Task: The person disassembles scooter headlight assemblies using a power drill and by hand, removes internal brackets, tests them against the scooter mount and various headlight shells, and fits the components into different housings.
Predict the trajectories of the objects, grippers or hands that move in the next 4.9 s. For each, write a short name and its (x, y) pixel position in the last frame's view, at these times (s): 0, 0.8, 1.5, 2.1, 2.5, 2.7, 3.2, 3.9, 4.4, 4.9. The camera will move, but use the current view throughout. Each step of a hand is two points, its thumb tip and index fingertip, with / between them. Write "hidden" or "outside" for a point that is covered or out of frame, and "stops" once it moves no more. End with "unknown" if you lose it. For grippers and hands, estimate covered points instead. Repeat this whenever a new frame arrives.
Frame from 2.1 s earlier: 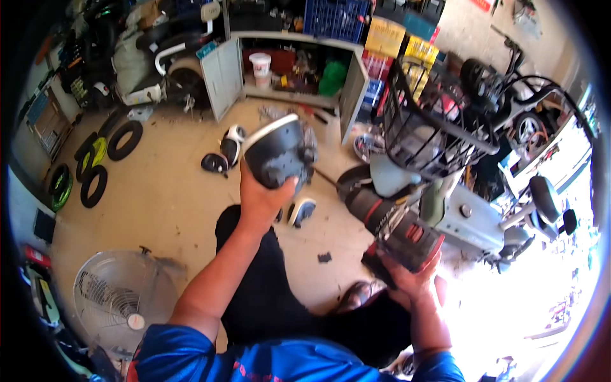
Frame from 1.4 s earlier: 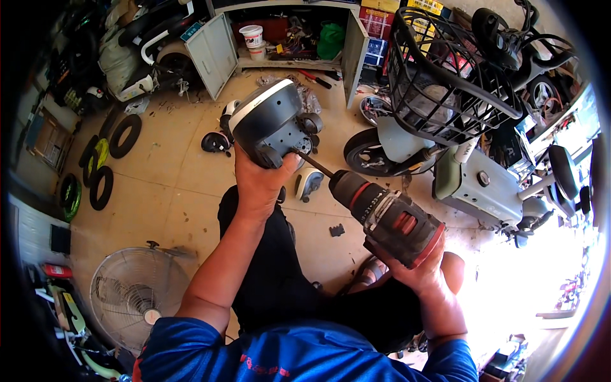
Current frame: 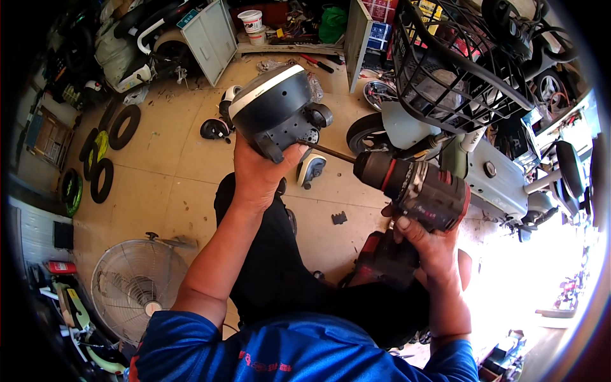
black and white scooter headlight: (277, 113) (278, 116) (280, 117) (258, 111) (257, 113) (268, 115) (326, 127) (336, 138) (336, 136) (331, 133)
red and black cordless drill: (416, 194) (412, 213) (417, 212) (448, 212) (446, 240) (428, 256) (423, 250) hidden hidden hidden
black perforated bracket plate: (291, 132) (297, 141) hidden hidden (259, 121) (271, 124) (330, 139) (342, 148) (343, 146) (338, 143)
left hand: (302, 146)/(276, 108) (296, 152)/(266, 114) (299, 150)/(268, 110) (287, 146)/(258, 111) (272, 139)/(256, 111) (281, 144)/(265, 116) (338, 166)/(332, 133) (337, 184)/(339, 141) (342, 178)/(339, 137) (338, 175)/(337, 139)
right hand: (401, 219)/(405, 188) (385, 241)/(393, 218) (391, 238)/(399, 216) (434, 241)/(449, 211) (442, 250)/(448, 240) (421, 268)/(428, 263) (470, 208)/(469, 198) (363, 179)/(356, 165) (367, 169)/(365, 158) (366, 176)/(367, 164)

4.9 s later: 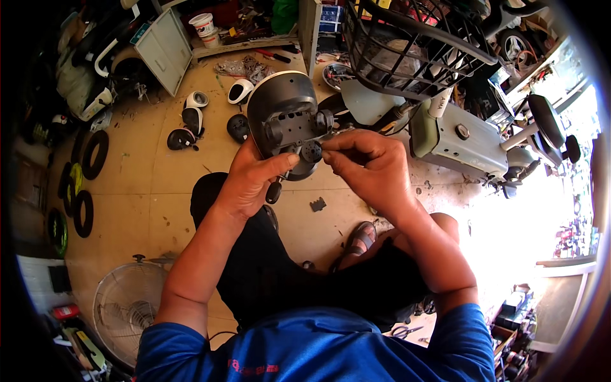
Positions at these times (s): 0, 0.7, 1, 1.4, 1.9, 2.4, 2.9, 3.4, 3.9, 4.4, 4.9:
black and white scooter headlight: (285, 118) (296, 124) (297, 129) (297, 133) (291, 129) (287, 129) (298, 132) (299, 134) (294, 130) (290, 134) (299, 136)
black perforated bracket plate: (294, 127) (307, 133) (306, 138) (308, 142) (303, 138) (298, 135) (307, 140) (308, 142) (305, 139) (299, 142) (306, 146)
left hand: (298, 158)/(294, 124) (309, 163)/(296, 125) (307, 167)/(298, 129) (309, 171)/(299, 129) (307, 169)/(297, 131) (299, 161)/(299, 135) (307, 167)/(301, 134) (308, 169)/(305, 137) (309, 168)/(302, 134) (301, 168)/(298, 137) (311, 173)/(306, 138)
right hand: (328, 154)/(327, 143) (322, 157)/(330, 153) (325, 159)/(330, 155) (322, 165)/(329, 162) (318, 163)/(326, 160) (331, 146)/(335, 139) (323, 162)/(322, 151) (323, 165)/(328, 159) (318, 166)/(323, 160) (327, 153)/(329, 142) (321, 167)/(322, 158)

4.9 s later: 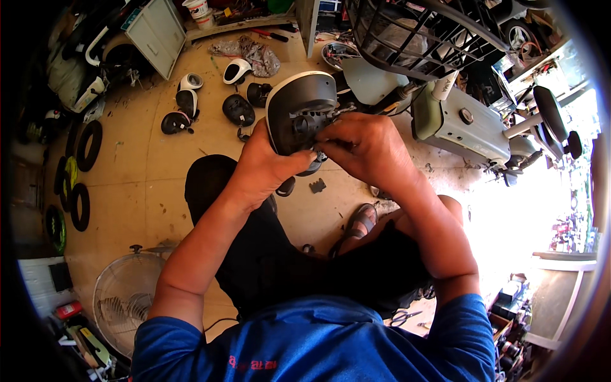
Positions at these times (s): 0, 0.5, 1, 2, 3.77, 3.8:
black and white scooter headlight: (302, 115) (300, 116) (296, 116) (299, 117) (277, 91) (283, 87)
left hand: (315, 154)/(309, 117) (313, 157)/(306, 119) (309, 154)/(300, 119) (311, 157)/(304, 123) (291, 133)/(250, 83) (288, 127)/(235, 73)
right hand: (326, 148)/(327, 139) (323, 152)/(328, 144) (323, 142)/(331, 137) (322, 150)/(331, 144) (342, 124)/(331, 127) (344, 124)/(329, 129)

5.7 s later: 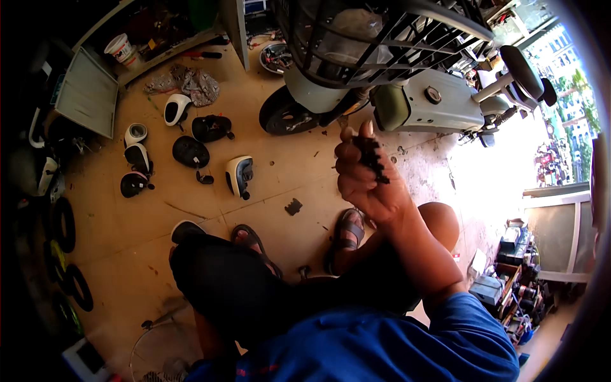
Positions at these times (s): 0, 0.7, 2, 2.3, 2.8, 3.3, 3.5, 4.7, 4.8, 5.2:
black perforated bracket plate: (369, 158) (268, 229) outside outside outside outside outside outside outside outside
left hand: (171, 252)/(174, 248) (242, 189)/(267, 180) outside outside outside outside outside outside outside outside
right hand: (375, 124)/(346, 131) (250, 212)/(239, 185) unknown

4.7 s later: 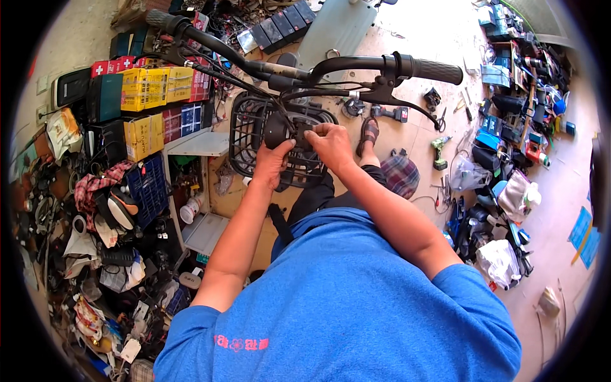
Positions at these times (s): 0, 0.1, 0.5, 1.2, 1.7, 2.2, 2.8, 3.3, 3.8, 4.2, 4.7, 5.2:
black perforated bracket plate: (305, 138) (304, 137) (301, 136) (300, 137) (299, 137) (301, 136) (294, 140) (302, 140) (301, 140) (300, 140) (302, 142) (323, 155)
left hand: (293, 142)/(286, 139) (293, 142)/(286, 139) (292, 145)/(285, 142) (284, 142)/(283, 146) (270, 122)/(282, 143) (278, 124)/(285, 145) (267, 122)/(278, 143) (279, 115)/(283, 135) (279, 119)/(284, 131) (279, 119)/(282, 129) (278, 118)/(282, 129) (265, 123)/(275, 143)
right hand: (308, 133)/(314, 133) (308, 134)/(315, 133) (306, 136)/(313, 133) (302, 135)/(310, 136) (302, 135)/(311, 136) (303, 136)/(311, 137) (298, 137)/(307, 140) (305, 137)/(307, 141) (308, 137)/(310, 141) (307, 138)/(310, 143) (306, 139)/(311, 143) (333, 154)/(335, 157)

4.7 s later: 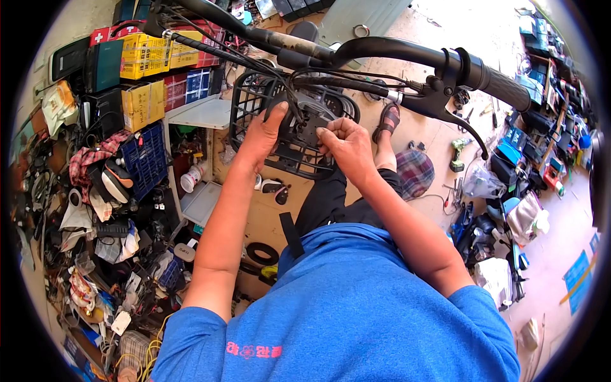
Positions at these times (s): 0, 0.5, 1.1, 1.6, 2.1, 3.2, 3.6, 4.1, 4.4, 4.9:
black and white scooter headlight: hidden hidden (327, 185) (327, 185) (327, 185) (327, 185) (327, 184) (319, 190) (318, 200) (332, 193)
black perforated bracket plate: (313, 132) (337, 150) (404, 160) (382, 171) (351, 166) (348, 166) (348, 164) (343, 170) (335, 184) (335, 179)
left hand: (287, 101)/(292, 112) (270, 106)/(282, 128) (231, 157)/(246, 147) (341, 210)/(337, 198) (328, 195)/(324, 186) (343, 182)/(344, 180) (326, 185)/(327, 185) (319, 189)/(318, 188) (316, 199)/(313, 193) (331, 191)/(323, 184)
right hand: (319, 130)/(324, 134) (348, 152)/(350, 154) (412, 161)/(411, 162) (390, 169)/(391, 172) (359, 168)/(360, 168) (353, 165)/(355, 163) (352, 163)/(354, 162) (347, 169)/(348, 166) (340, 182)/(340, 180) (340, 179)/(339, 175)

